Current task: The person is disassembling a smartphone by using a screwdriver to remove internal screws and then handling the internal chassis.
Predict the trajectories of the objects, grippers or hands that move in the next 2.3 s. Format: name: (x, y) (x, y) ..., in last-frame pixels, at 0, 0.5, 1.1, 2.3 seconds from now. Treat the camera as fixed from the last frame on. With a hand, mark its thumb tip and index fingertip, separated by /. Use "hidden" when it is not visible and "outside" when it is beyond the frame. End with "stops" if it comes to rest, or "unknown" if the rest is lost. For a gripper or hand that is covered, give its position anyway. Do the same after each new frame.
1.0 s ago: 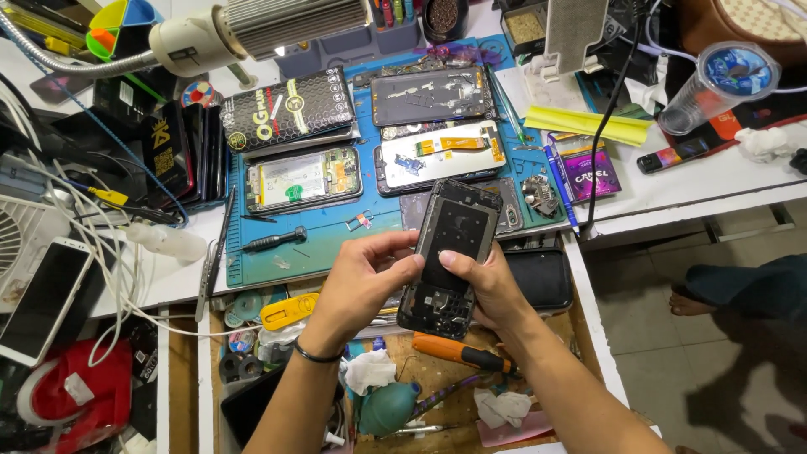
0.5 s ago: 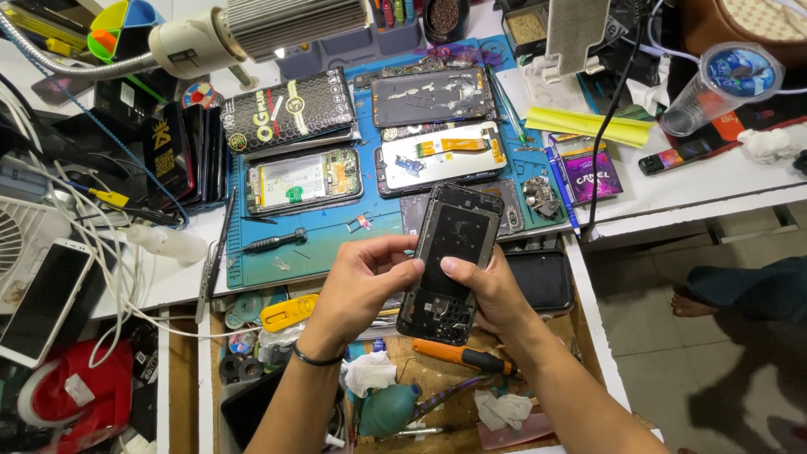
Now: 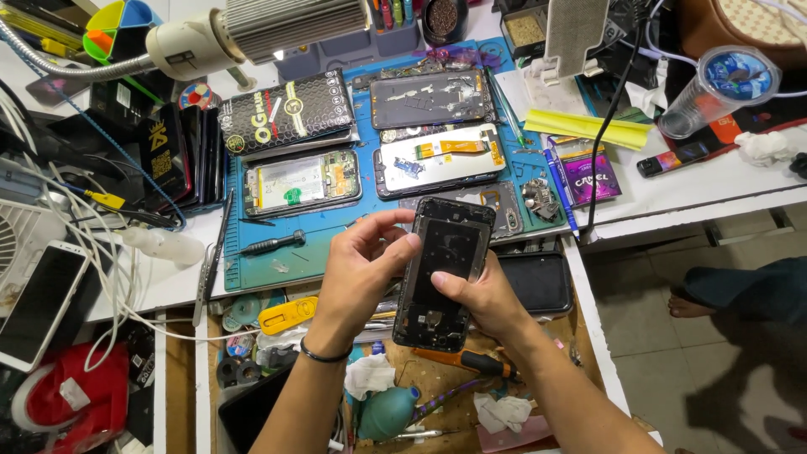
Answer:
right hand: (433, 272)/(427, 246) (430, 275)/(420, 264) (424, 275)/(412, 265) (434, 266)/(421, 243)

